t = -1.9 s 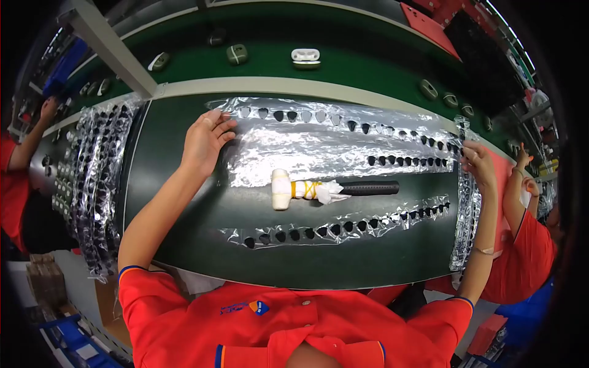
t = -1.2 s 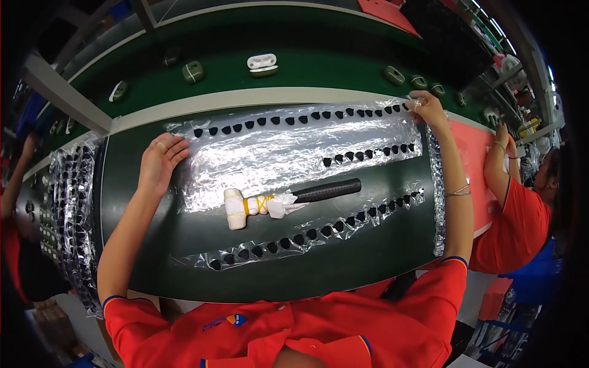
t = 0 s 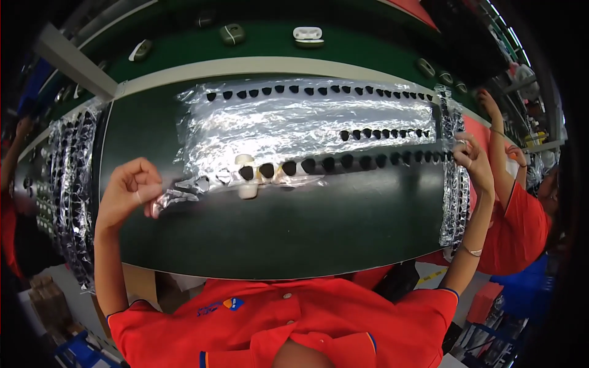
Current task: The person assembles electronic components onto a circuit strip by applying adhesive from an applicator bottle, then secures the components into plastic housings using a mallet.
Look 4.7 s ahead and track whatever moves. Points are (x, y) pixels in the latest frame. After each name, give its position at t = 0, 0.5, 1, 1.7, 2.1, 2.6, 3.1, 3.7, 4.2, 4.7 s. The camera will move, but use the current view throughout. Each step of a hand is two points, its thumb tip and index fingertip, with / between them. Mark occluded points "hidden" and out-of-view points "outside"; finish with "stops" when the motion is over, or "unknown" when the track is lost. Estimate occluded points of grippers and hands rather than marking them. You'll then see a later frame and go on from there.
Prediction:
clear strip of black components: (329, 165) (336, 111) (332, 128) stops
white mallet with black handle: (290, 177) (290, 177) (290, 177) (290, 177) (324, 196) (391, 103) (323, 77) (249, 82) (325, 58) (342, 72)
green earbud case: (308, 37) (308, 37) (308, 37) (304, 56) (301, 69) (265, 84) (176, 104) (210, 70) (248, 41) (285, 31)
left hand: (160, 191)/(157, 185) (193, 119)/(191, 111) (294, 136)/(318, 101) (347, 64)/(357, 49) (309, 98)/(314, 77) (283, 73)/(281, 90) (205, 117)/(210, 97) (206, 136)/(207, 120) (266, 58)/(280, 55) (311, 83)/(302, 54)
right hand: (455, 154)/(455, 138) (439, 115)/(440, 102) (410, 88)/(422, 64) (320, 204)/(309, 155) (344, 212)/(323, 185) (377, 98)/(367, 81) (292, 76)/(296, 68) (222, 94)/(233, 88) (291, 55)/(292, 45) (312, 66)/(319, 48)

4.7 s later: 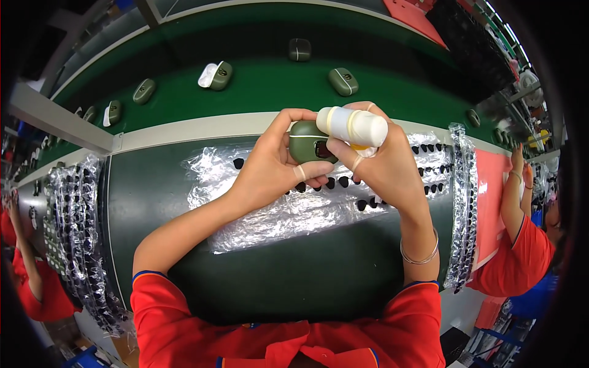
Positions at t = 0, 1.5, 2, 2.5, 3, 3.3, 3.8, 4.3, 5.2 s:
white mallet with black handle: (365, 151) (401, 150) (461, 121) (485, 118) (468, 113) (451, 118) (361, 124) (269, 142) (341, 116)
green earbud case: (311, 143) (308, 134) (343, 81) (361, 78) stops
green earbud case: (343, 81) (343, 81) (343, 81) (405, 102) (366, 261) (335, 286) stops
green earbud case: (216, 75) (216, 75) (216, 75) (216, 75) (216, 75) (216, 75) (254, 113) (194, 204) (282, 113)
left hand: (331, 169)/(319, 123) (326, 151)/(319, 115) (335, 87)/(321, 66) (398, 124)/(404, 88) (346, 275)/(374, 241) (358, 159)/(350, 110) (271, 132)/(263, 97) (209, 222)/(222, 185) (310, 143)/(303, 96)
right hand: (332, 144)/(339, 117) (366, 135)/(386, 93) (447, 95)/(448, 79) (487, 89)/(474, 76) (470, 79)/(459, 68) (418, 94)/(426, 80) (331, 118)/(335, 105) (248, 157)/(255, 145) (303, 115)/(309, 97)

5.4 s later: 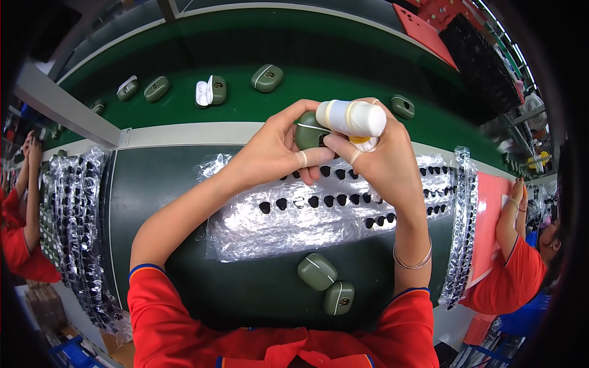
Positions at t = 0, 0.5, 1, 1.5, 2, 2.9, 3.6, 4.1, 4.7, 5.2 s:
white mallet with black handle: (364, 143) (370, 136) (363, 136) (296, 169) (342, 138) (381, 127) (313, 164) (371, 134) (369, 136) (372, 131)
green earbud case: (315, 132) (309, 112) (430, 121) stops
green earbud case: (267, 78) (267, 78) (296, 77) (233, 177) (289, 141) (332, 121) (346, 98) stops
green earbud case: (211, 90) (211, 90) (211, 90) (211, 90) (211, 90) (211, 90) (289, 89) (299, 103) (319, 126) (320, 115)
left hand: (334, 157)/(330, 115) (328, 131)/(326, 98) (308, 87)/(296, 60) (241, 198)/(247, 158) (300, 165)/(302, 118) (343, 137)/(330, 104) (290, 101)/(275, 76) (314, 124)/(311, 89) (341, 152)/(340, 111) (338, 132)/(334, 106)
right hand: (330, 139)/(342, 117) (344, 125)/(352, 103) (331, 140)/(337, 119) (268, 173)/(281, 160) (313, 139)/(317, 117) (351, 119)/(356, 98) (283, 170)/(294, 154) (338, 129)/(340, 111) (339, 130)/(347, 112) (341, 125)/(348, 101)

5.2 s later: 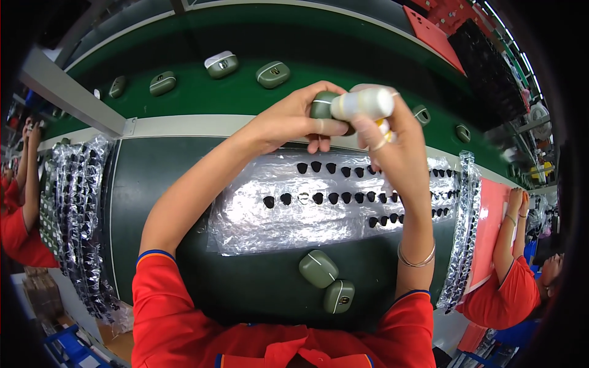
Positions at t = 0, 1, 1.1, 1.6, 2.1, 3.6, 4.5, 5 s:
white mallet with black handle: (379, 129) (388, 127) (389, 126) (385, 123) (409, 126) (383, 128) (389, 133) (375, 137)
green earbud case: (329, 110) (355, 83) stops
green earbud case: (273, 75) (333, 103) (346, 116) (342, 113) (345, 106) hidden hidden (414, 114)
green earbud case: (221, 63) (221, 63) (221, 63) (221, 63) (221, 63) (336, 119) (333, 110) (342, 91)
left hand: (345, 129)/(341, 103) (336, 127)/(339, 88) (345, 138)/(347, 95) (351, 134)/(349, 101) (350, 122)/(349, 92) (340, 143)/(343, 102) (343, 129)/(341, 96) (294, 88)/(297, 65)
right hand: (348, 122)/(356, 99) (359, 118)/(364, 103) (361, 117)/(368, 100) (362, 117)/(378, 96) (389, 102)/(399, 82) (356, 123)/(360, 107) (359, 115)/(374, 87) (348, 140)/(356, 125)

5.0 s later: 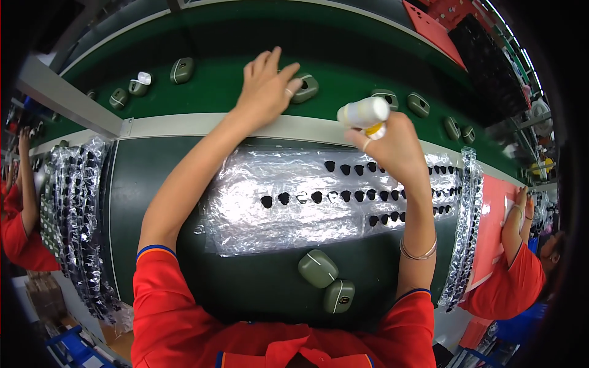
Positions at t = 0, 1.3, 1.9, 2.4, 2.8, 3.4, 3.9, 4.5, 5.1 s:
white mallet with black handle: (376, 134) (382, 129) (383, 132) (382, 161) (390, 156) (387, 167) (385, 165) (397, 162) (401, 160)
green earbud case: hidden (340, 124) (323, 106) (333, 89) stops
green earbud case: (182, 70) (182, 70) (182, 70) (234, 63) (300, 87) (351, 156) (336, 139) (377, 108) (377, 108)
green earbud case: (140, 84) (140, 84) (140, 84) (140, 84) (140, 84) (140, 84) (140, 84) (222, 75) (358, 137)
left hand: (294, 84)/(297, 60) (351, 145)/(350, 104) (346, 126)/(343, 93) (247, 71)/(226, 48) (308, 106)/(305, 76) (357, 182)/(361, 143) (352, 160)/(355, 125) (219, 92)/(229, 50) (340, 162)/(336, 105)
right hand: (348, 137)/(357, 122) (352, 124)/(358, 104) (360, 120)/(365, 101) (353, 162)/(364, 148) (365, 159)/(368, 149) (362, 162)/(370, 141) (363, 156)/(368, 125) (372, 164)/(380, 150) (370, 154)/(374, 136)

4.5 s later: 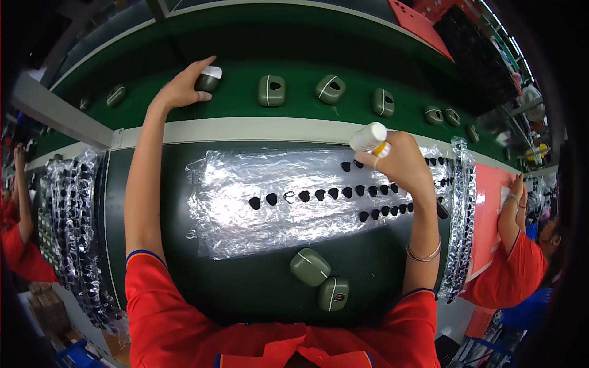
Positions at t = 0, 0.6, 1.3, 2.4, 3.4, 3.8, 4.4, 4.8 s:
white mallet with black handle: (387, 156) (388, 153) (372, 167) (410, 153) (418, 153) (426, 148) (395, 142) (384, 135)
green earbud case: (208, 79) (326, 126) (331, 148) (332, 127) (171, 286) (65, 214) (37, 215) (46, 223)
left hand: (208, 96)/(216, 55) (327, 159)/(321, 102) (345, 178)/(338, 118) (331, 151)/(326, 97) (306, 130)/(326, 116) (225, 126)/(213, 103) (36, 216)/(36, 215) (43, 226)/(43, 227)
right hand: (361, 160)/(369, 145) (357, 148)/(360, 131) (346, 156)/(354, 134) (390, 134)/(404, 107) (399, 137)/(411, 109) (415, 123)/(416, 98) (381, 125)/(380, 111) (369, 127)/(364, 112)

